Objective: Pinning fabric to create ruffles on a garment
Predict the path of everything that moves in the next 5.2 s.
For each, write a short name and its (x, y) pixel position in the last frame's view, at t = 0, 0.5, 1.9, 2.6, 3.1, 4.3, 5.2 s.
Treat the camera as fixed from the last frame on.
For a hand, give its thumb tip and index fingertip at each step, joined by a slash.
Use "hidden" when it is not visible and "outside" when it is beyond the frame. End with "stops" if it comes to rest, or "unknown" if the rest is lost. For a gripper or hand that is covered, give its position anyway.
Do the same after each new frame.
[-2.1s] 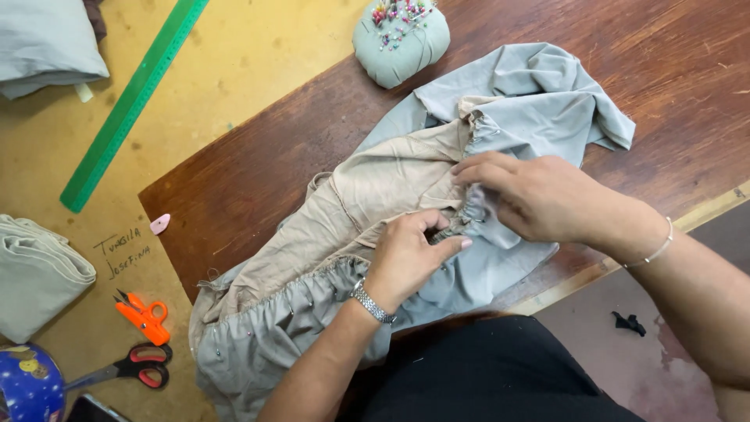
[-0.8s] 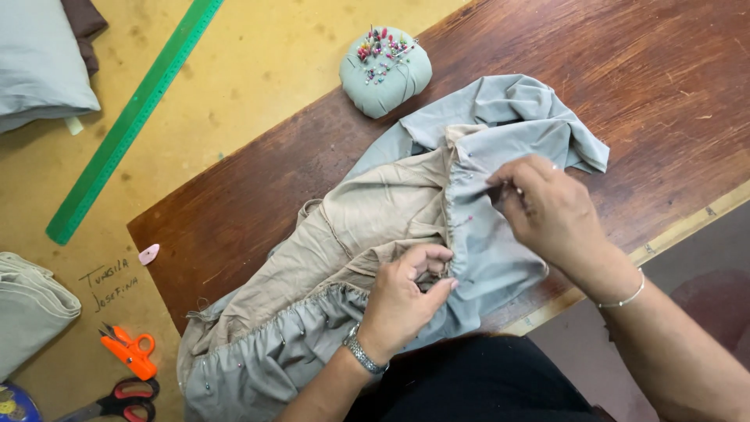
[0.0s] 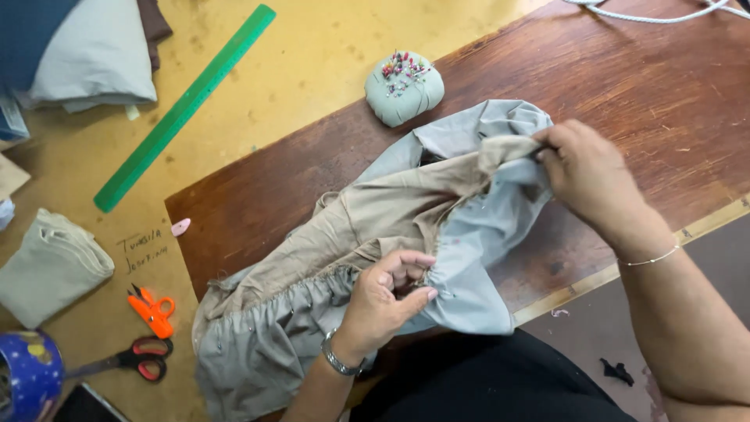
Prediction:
grey and beige ruffled garment: (387, 246) (405, 249) (393, 245) (404, 240) (398, 242) stops
left hand: (438, 293)/(433, 263) (436, 261)/(424, 231) (426, 279)/(416, 254) (428, 256)/(430, 264) (417, 253)/(429, 260) (432, 255)/(432, 250) (428, 252)/(426, 248)
right hand: (544, 156)/(536, 145) (456, 269)/(456, 257) (449, 266)/(453, 265) (528, 258)/(539, 264) (447, 265)/(442, 256) (441, 238)/(438, 239) (443, 228)/(436, 227)

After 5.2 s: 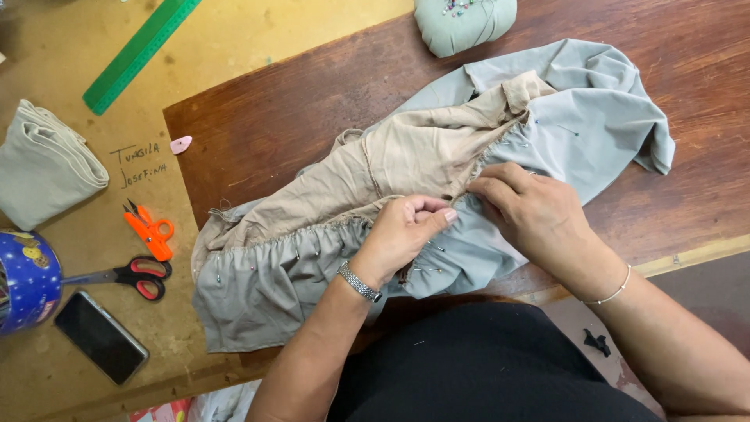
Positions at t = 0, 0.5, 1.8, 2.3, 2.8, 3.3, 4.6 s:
left hand: (456, 213)/(453, 207) (455, 213)/(453, 219) (445, 237)/(446, 225) (441, 225)/(446, 224) (439, 249)/(447, 220) (438, 244)/(444, 214) (454, 222)/(460, 223)
right hand: (479, 189)/(472, 188) (470, 276)/(470, 268) (464, 247)/(464, 237) (453, 252)/(453, 247) (455, 242)/(455, 238) (451, 239)/(454, 241) (461, 240)/(453, 242)

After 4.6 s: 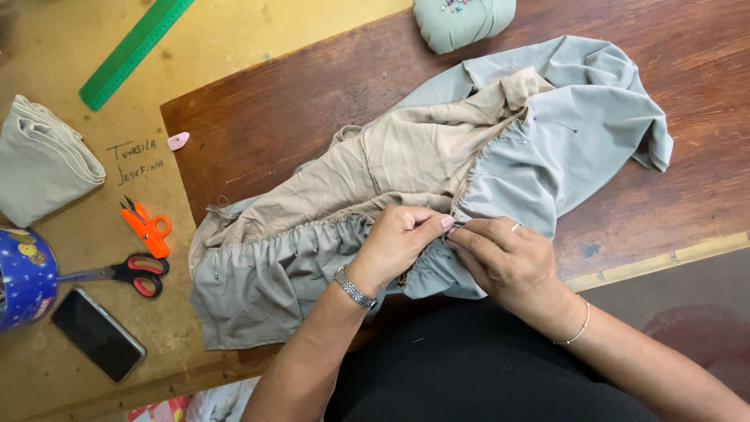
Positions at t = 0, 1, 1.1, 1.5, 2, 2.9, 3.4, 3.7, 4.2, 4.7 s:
green-headed sewing pin: (572, 129) (521, 194) (474, 236) (455, 237) hidden hidden hidden hidden hidden hidden
left hand: (453, 219)/(458, 219) (446, 223)/(445, 224) (443, 221)/(444, 214) (449, 227)/(451, 221) (448, 226)/(449, 212) (459, 216)/(452, 199) (463, 215)/(458, 205) (460, 214)/(461, 204) (456, 209)/(455, 201) (455, 197)/(460, 204)
right hand: (460, 236)/(451, 239) (525, 206)/(519, 195) (481, 245)/(473, 236) (469, 243)/(459, 242) (467, 242)/(477, 245) (491, 222)/(496, 212) (494, 199)/(495, 194) (528, 148)/(528, 134) (507, 147)/(513, 143) (514, 148)/(520, 149)

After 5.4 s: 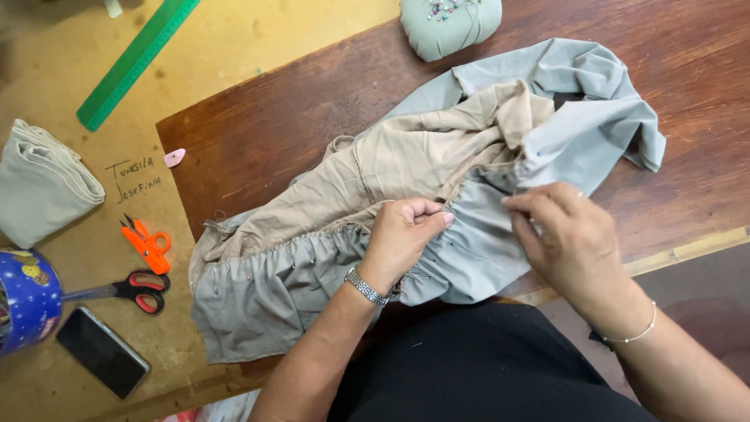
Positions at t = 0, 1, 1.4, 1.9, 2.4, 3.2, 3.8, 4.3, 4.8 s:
left hand: (453, 217)/(452, 220) (447, 211)/(453, 208) (450, 211)/(454, 208) (447, 213)/(453, 208) (448, 215)/(453, 208) (453, 220)/(459, 210) (446, 207)/(455, 209) (473, 214)/(475, 195) (473, 218)/(467, 204)
right hand: (510, 217)/(510, 205) (481, 233)/(470, 226) (480, 235)/(468, 231) (481, 233)/(470, 228) (482, 239)/(466, 233) (478, 235)/(495, 233) (464, 241)/(479, 227) (493, 197)/(479, 183) (476, 200)/(481, 185)

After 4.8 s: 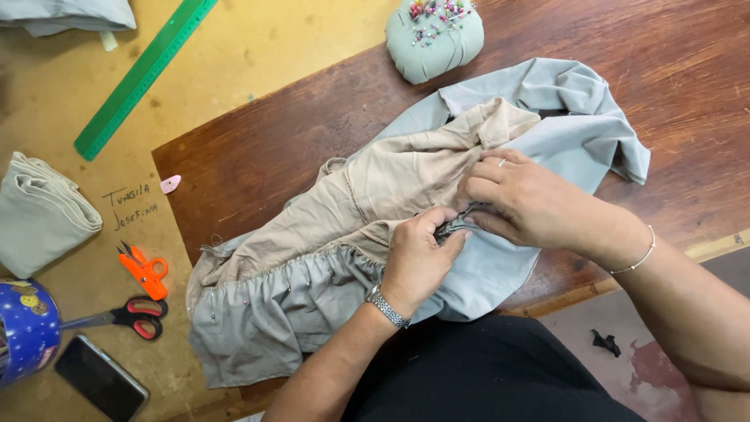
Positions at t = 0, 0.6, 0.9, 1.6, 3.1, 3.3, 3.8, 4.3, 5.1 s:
left hand: (464, 236)/(458, 222) (457, 212)/(460, 220) (457, 212)/(460, 220) (448, 221)/(449, 213) (464, 239)/(464, 223) (462, 236)/(456, 202) (452, 228)/(449, 208) (443, 242)/(443, 210) (458, 207)/(455, 188)
right hand: (466, 219)/(470, 204) (485, 250)/(487, 244) (489, 246)/(491, 224) (502, 259)/(503, 251) (510, 234)/(495, 207) (510, 182)/(496, 170) (471, 252)/(471, 236) (482, 243)/(478, 231) (509, 205)/(507, 197)

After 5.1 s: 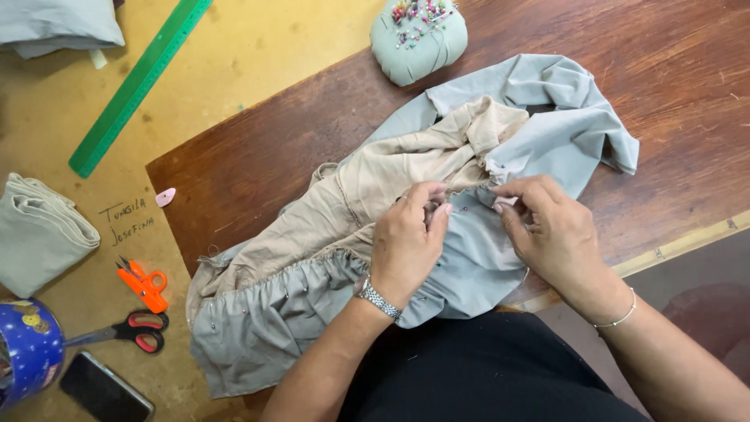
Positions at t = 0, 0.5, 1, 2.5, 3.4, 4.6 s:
left hand: (447, 207)/(443, 188) (481, 184)/(475, 178) (464, 190)/(468, 182) (462, 207)/(464, 197) (457, 207)/(460, 203) (441, 205)/(450, 196)
right hand: (498, 202)/(496, 195) (503, 167)/(509, 166) (500, 145)/(501, 148) (475, 209)/(477, 199) (518, 197)/(524, 132) (461, 225)/(463, 223)

